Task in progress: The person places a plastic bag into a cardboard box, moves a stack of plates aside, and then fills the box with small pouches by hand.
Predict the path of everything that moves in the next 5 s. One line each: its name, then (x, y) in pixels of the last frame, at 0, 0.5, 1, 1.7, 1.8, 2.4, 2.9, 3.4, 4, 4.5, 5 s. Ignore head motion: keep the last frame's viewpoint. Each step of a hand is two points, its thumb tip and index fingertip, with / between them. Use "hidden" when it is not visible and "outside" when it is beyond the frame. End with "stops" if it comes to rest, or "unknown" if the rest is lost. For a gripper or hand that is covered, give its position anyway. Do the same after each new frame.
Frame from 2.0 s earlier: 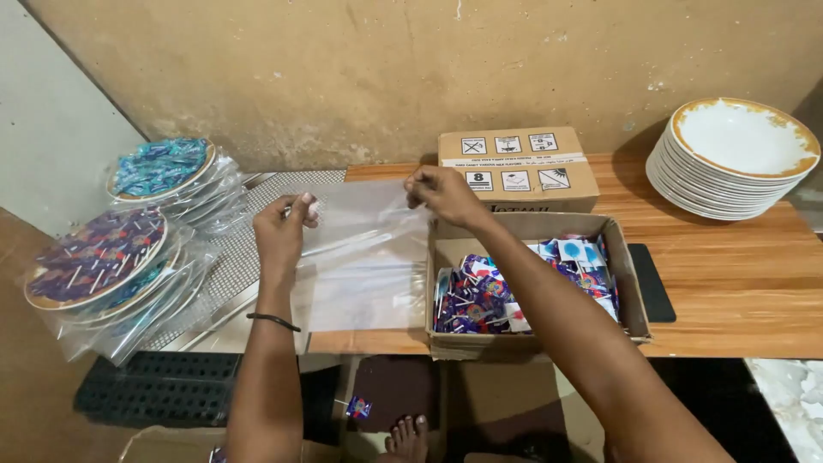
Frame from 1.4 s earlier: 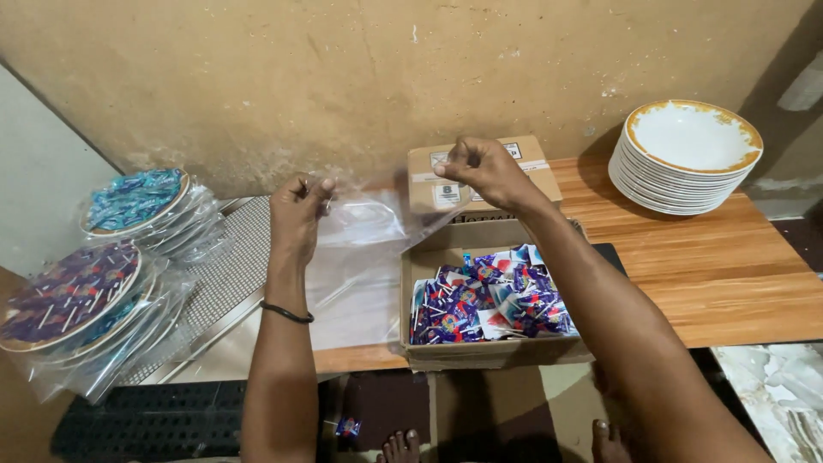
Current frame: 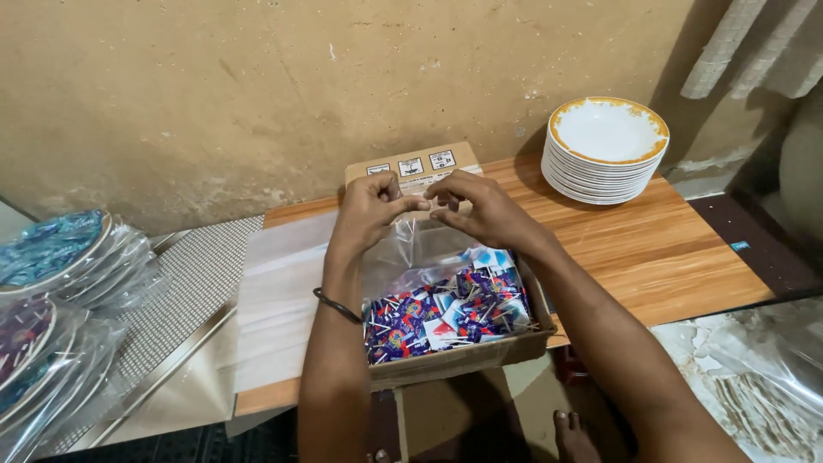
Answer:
clear plastic bag: (414, 247) (414, 242) (412, 246) (395, 244) (394, 239) (422, 217) (407, 73) (406, 151) (409, 172) (410, 166) (412, 163)
white plate with yellow rim: (608, 131) (608, 131) (608, 131) (608, 131) (608, 131) (608, 131) (608, 131) (608, 131) (608, 131) (608, 131) (593, 121)
left hand: (425, 208)/(396, 212) (397, 187)/(396, 184) (357, 168)/(369, 193) (320, 165)/(339, 175) (337, 177)/(349, 191) (358, 202)/(354, 175) (318, 79)/(322, 20) (375, 187)/(371, 163) (379, 217)/(375, 211) (454, 174)/(432, 152) (565, 167)/(560, 140)
right hand: (437, 215)/(427, 197) (447, 187)/(436, 182) (447, 186)/(446, 189) (457, 225)/(470, 219) (469, 196)/(481, 210) (476, 163)/(474, 193) (494, 48)/outside (468, 166)/(459, 145) (462, 203)/(470, 201) (509, 168)/(511, 157) (622, 153)/(626, 143)

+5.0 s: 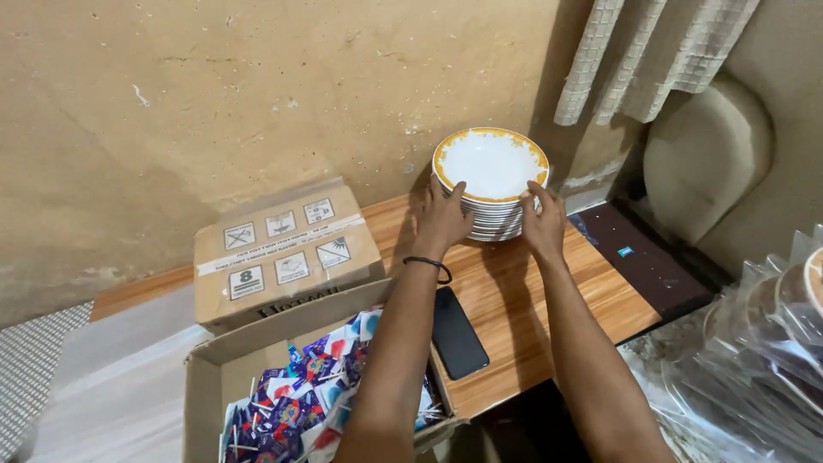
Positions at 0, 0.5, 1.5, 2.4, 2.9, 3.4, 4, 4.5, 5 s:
clear plastic bag: (283, 240) (283, 240) (283, 240) (283, 240) (283, 240) (267, 254) (255, 278) (256, 283) (261, 294)
white plate with yellow rim: (490, 165) (495, 165) (495, 173) (319, 252) (273, 347) (277, 423) (283, 414) (266, 423) (245, 442)
left hand: (471, 215)/(463, 185) (479, 203)/(467, 188) (461, 193)/(434, 179) (281, 259)/(265, 222) (240, 320)/(244, 268) (240, 316)/(239, 309) (233, 331)/(214, 303) (222, 325)/(219, 324) (220, 329)/(215, 323)
right hand: (523, 197)/(527, 185) (518, 191)/(530, 187) (537, 187)/(555, 169) (385, 222)/(397, 194) (356, 275)/(356, 249) (352, 330)/(343, 304) (357, 332)/(347, 308) (341, 332)/(330, 310) (324, 352)/(325, 331)

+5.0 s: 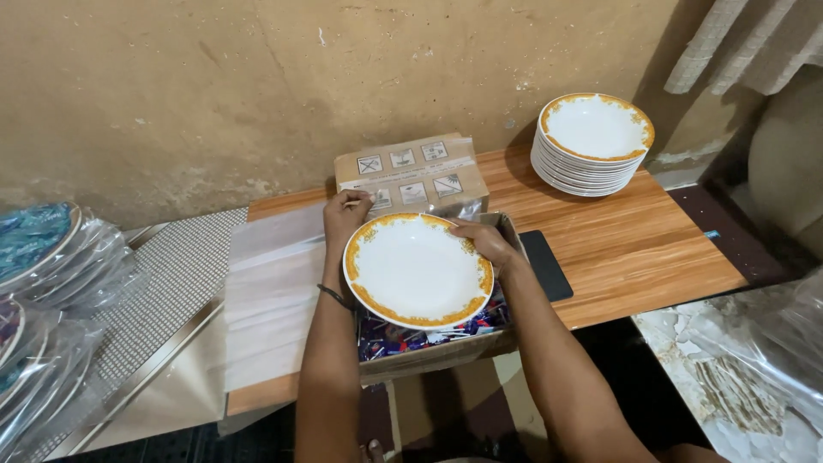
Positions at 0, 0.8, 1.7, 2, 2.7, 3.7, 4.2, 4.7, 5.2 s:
clear plastic bag: (411, 177) (406, 181) (415, 187) (416, 179) (411, 157) (409, 141) stops
white plate with yellow rim: (418, 270) (419, 274) (431, 252) (433, 246) (427, 216) (426, 199) (428, 186) stops
left hand: (372, 204)/(368, 199) (378, 203)/(366, 204) (371, 209)/(380, 214) (373, 212)/(359, 189) (368, 197)/(348, 195) (372, 203)/(368, 195) (375, 209)/(376, 196) (380, 210)/(372, 196) (390, 209)/(366, 192)
right hand: (455, 232)/(450, 220) (461, 237)/(458, 227) (487, 223)/(487, 217) (486, 215)/(490, 217) (483, 193)/(482, 198) (473, 202)/(478, 197) (474, 196)/(476, 191) (471, 199)/(472, 188) (472, 219)/(470, 213)

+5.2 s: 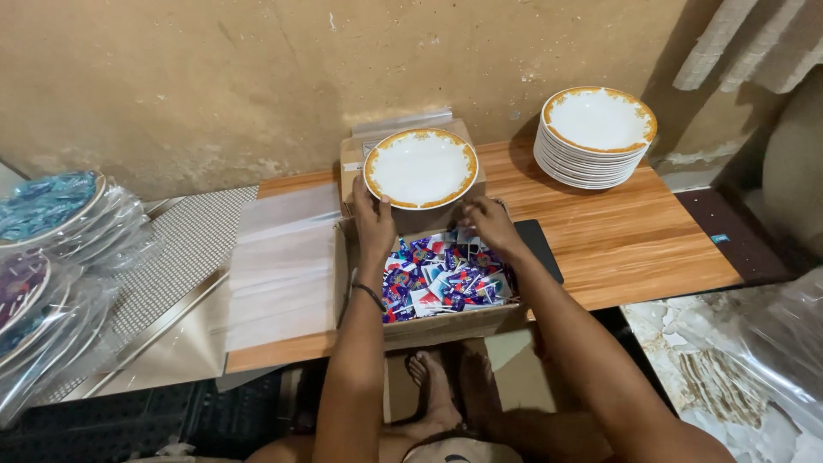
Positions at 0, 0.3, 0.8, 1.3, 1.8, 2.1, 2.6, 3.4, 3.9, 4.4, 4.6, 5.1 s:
blue lollipop packet: hidden hidden (451, 233) (451, 193) (425, 169) (426, 160) stops
purple lollipop packet: hidden hidden hidden hidden hidden hidden hidden hidden hidden (431, 198) (414, 192) (395, 174)
left hand: (382, 194)/(360, 177) (405, 231)/(399, 234) (421, 262)/(423, 258) (421, 248)/(420, 243) (414, 246)/(410, 242) (414, 246)/(409, 243) (414, 246)/(411, 243) (415, 255)/(415, 245) (404, 248)/(406, 241) (398, 208)/(399, 205) (398, 201)/(396, 201) (390, 189)/(389, 188)
right hand: (465, 208)/(464, 202) (461, 256)/(461, 245) (469, 241)/(466, 238) (477, 195)/(474, 191) (433, 184)/(434, 182) (422, 191)/(427, 192) (422, 191)/(434, 186) (421, 185)/(436, 180) (432, 191)/(433, 190) (455, 243)/(468, 256) stops

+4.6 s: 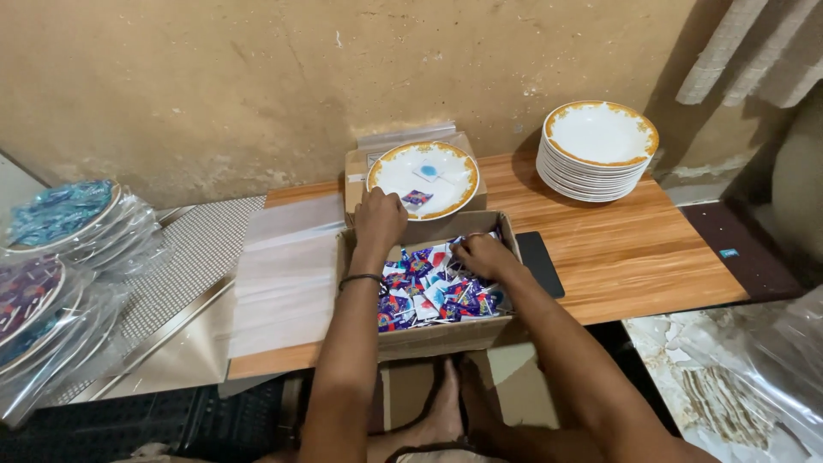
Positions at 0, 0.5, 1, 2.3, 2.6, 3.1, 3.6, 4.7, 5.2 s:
purple lollipop packet: (415, 199) (397, 182) (404, 178) stops
purple lollipop packet: hidden hidden hidden hidden hidden (428, 181) (397, 202) (412, 163) (416, 165)
left hand: (399, 208)/(398, 208) (392, 197)/(392, 195) (427, 196)/(413, 200) (408, 262)/(401, 253) (407, 266)/(398, 265) (394, 259)/(392, 257) (387, 250)/(385, 248) (387, 251)/(380, 264) (382, 253)/(382, 253)
right hand: (455, 251)/(467, 261) (454, 252)/(465, 263) (451, 249)/(465, 263) (456, 258)/(459, 255) (461, 245)/(465, 245) (452, 193)/(457, 183) (424, 207)/(420, 205) (430, 194)/(427, 186) (431, 242)/(437, 245)

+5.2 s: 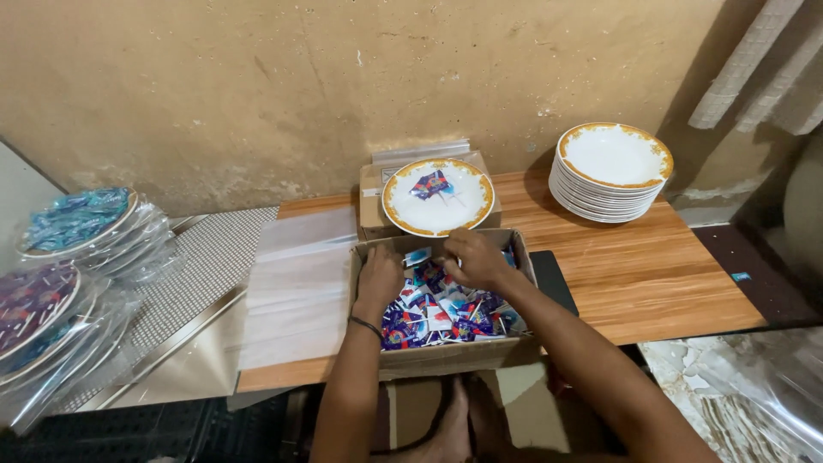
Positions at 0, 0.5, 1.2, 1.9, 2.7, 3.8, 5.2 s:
blue lollipop packet: (417, 257) (418, 232) (419, 196) (411, 187) (412, 194) stops
left hand: (397, 266)/(397, 266) (394, 272)/(400, 266) (406, 213)/(405, 208) (417, 195)/(414, 201) (406, 279)/(408, 278) (422, 292)/(411, 280) (438, 299)/(418, 303)
right hand: (449, 257)/(454, 260) (453, 295)/(457, 291) (455, 290)/(451, 277) (454, 289)/(451, 276) (460, 286)/(454, 288) (456, 286)/(451, 277) (471, 211)/(469, 212)

